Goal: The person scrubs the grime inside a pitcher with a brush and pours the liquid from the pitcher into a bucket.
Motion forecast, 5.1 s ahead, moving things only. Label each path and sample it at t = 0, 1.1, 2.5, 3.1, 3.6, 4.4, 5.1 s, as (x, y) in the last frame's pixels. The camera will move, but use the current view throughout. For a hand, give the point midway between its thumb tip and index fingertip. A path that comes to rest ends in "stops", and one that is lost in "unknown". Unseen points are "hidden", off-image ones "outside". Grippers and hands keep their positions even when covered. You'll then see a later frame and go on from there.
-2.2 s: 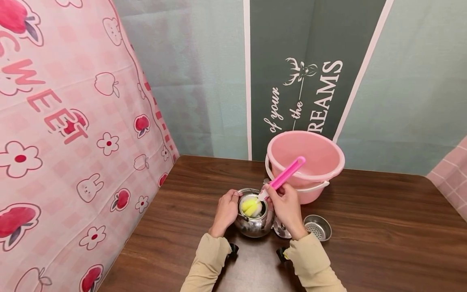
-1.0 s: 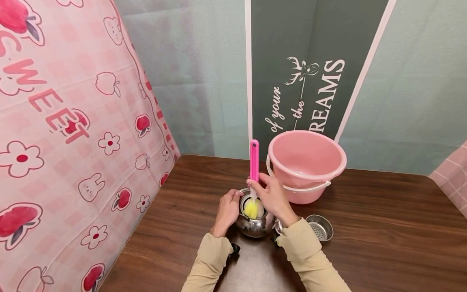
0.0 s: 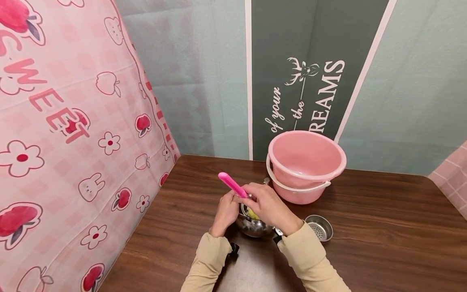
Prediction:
pink-handled sponge brush: (242, 193) (263, 203) (282, 201) (280, 196) (275, 189) (267, 188) (264, 191)
right hand: (242, 201) (263, 206) (275, 202) (274, 199) (272, 194) (264, 192) (263, 196)

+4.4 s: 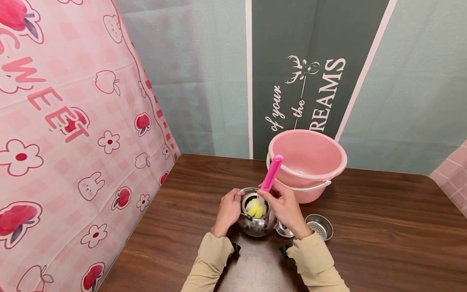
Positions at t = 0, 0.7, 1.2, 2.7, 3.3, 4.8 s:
pink-handled sponge brush: (267, 187) (264, 190) (265, 193) (276, 195) (276, 194) (267, 195)
right hand: (264, 191) (263, 195) (264, 197) (273, 198) (272, 197) (266, 201)

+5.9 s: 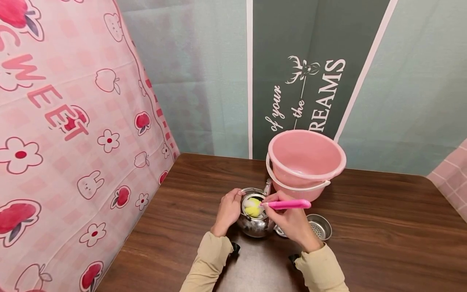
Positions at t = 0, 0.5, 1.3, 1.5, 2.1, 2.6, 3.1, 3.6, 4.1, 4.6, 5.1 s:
pink-handled sponge brush: (274, 205) (269, 211) (262, 213) (261, 211) (259, 207) (265, 201) (267, 202) (272, 209) (271, 210) (275, 208) (277, 200)

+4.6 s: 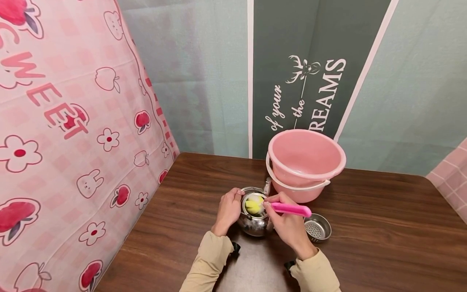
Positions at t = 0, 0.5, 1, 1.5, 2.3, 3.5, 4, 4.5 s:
pink-handled sponge brush: (275, 208) (277, 200) (276, 195) (272, 196) (271, 199) (273, 189) (267, 188) (261, 191)
right hand: (270, 206) (272, 199) (271, 196) (268, 198) (269, 202) (273, 191) (265, 191) (259, 194)

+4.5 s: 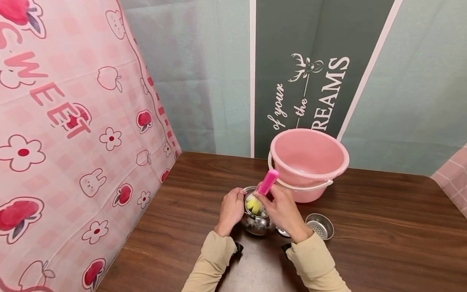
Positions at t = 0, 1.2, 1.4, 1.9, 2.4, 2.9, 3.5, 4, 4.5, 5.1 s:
pink-handled sponge brush: (263, 191) (266, 191) (269, 187) (268, 181) (264, 180) (260, 182) (259, 185) (260, 188) (267, 189) (273, 184)
right hand: (261, 193) (266, 195) (269, 191) (268, 182) (264, 181) (260, 183) (258, 188) (259, 190) (265, 192) (272, 185)

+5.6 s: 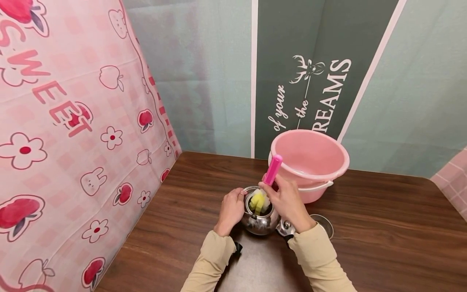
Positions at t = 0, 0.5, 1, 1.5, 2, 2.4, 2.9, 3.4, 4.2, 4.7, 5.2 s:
pink-handled sponge brush: (268, 182) (261, 185) (260, 188) (268, 190) (273, 188) (273, 184) (268, 184) (262, 186) (269, 189) (274, 187) (274, 186)
right hand: (267, 184) (260, 187) (258, 190) (265, 194) (271, 190) (272, 186) (266, 186) (260, 189) (267, 193) (272, 191) (272, 188)

